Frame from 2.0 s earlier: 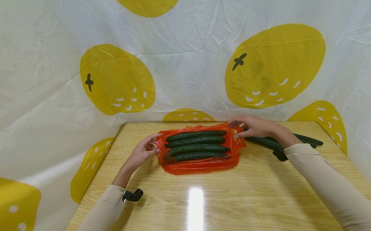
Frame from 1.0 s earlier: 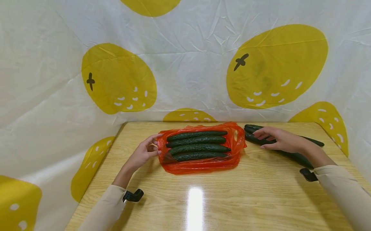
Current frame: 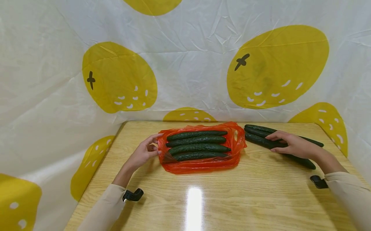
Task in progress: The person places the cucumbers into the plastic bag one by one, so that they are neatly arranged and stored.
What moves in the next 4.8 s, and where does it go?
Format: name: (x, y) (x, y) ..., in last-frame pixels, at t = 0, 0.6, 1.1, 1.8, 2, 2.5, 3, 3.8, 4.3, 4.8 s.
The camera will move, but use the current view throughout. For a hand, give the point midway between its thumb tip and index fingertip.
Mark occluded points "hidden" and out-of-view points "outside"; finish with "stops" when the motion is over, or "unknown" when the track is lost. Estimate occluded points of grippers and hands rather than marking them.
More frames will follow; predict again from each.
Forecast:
dark green cucumber: (280, 149) (280, 149) (280, 148) (280, 149) (280, 150) (280, 153) (280, 154) (281, 149) (277, 138) (265, 133)
right hand: (274, 145) (274, 144) (273, 145) (273, 147) (272, 147) (271, 149) (272, 151) (278, 147) (277, 137) (265, 132)

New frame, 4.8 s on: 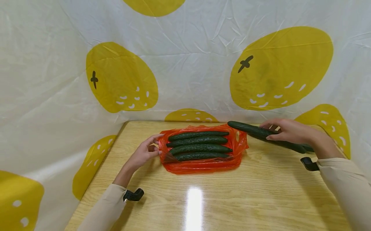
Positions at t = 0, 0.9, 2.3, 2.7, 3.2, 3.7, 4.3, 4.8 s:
dark green cucumber: (267, 135) (235, 129) (203, 137) (202, 142) (201, 149) stops
right hand: (267, 134) (238, 130) (205, 137) (204, 142) (201, 149) (201, 151) (219, 146) (238, 142)

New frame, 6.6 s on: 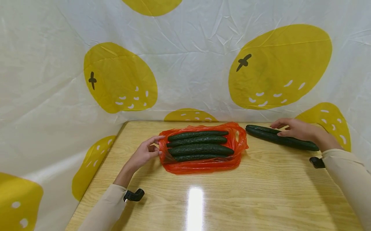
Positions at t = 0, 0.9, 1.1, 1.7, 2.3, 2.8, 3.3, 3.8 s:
slender dark green cucumber: hidden (285, 134) (285, 134) (283, 140) (283, 142) (285, 140) (280, 137) (271, 133)
right hand: (278, 130) (278, 131) (279, 132) (279, 140) (279, 141) (280, 138) (274, 134) (266, 132)

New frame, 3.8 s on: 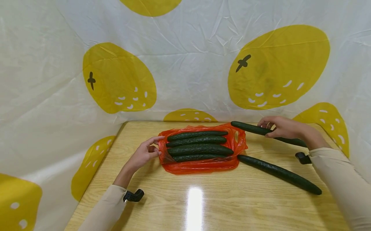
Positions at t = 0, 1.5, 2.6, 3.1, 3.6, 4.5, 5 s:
slender dark green cucumber: (270, 133) (235, 132) (210, 137) (205, 139) (202, 141) stops
right hand: (265, 132) (234, 134) (212, 138) (206, 140) (200, 141) (196, 143) (205, 141)

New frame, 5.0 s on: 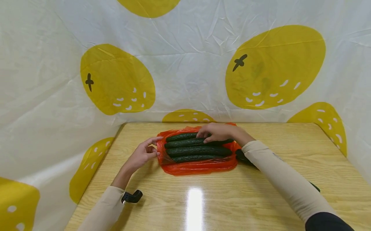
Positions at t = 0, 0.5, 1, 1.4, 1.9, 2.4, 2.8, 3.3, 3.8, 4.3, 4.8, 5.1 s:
long dark green cucumber: (252, 162) (252, 162) (252, 162) (252, 162) (252, 162) (252, 162) (252, 162) (252, 162) (252, 162) (252, 162) (277, 172) (276, 173)
right hand: (204, 141) (213, 141) (224, 143) (233, 146) (245, 150) (257, 155) (266, 159) (276, 163) (278, 166) (277, 167) (276, 171) (276, 174)

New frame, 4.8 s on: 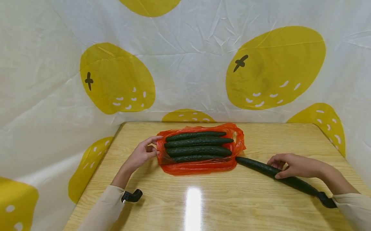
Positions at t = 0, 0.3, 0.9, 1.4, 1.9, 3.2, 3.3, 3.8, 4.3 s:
long dark green cucumber: (278, 175) (278, 175) (277, 167) (269, 154) (254, 141) (219, 128) (217, 127) (208, 128) (202, 129)
right hand: (276, 171) (276, 174) (277, 168) (272, 157) (257, 143) (222, 128) (220, 128) (212, 128) (205, 130)

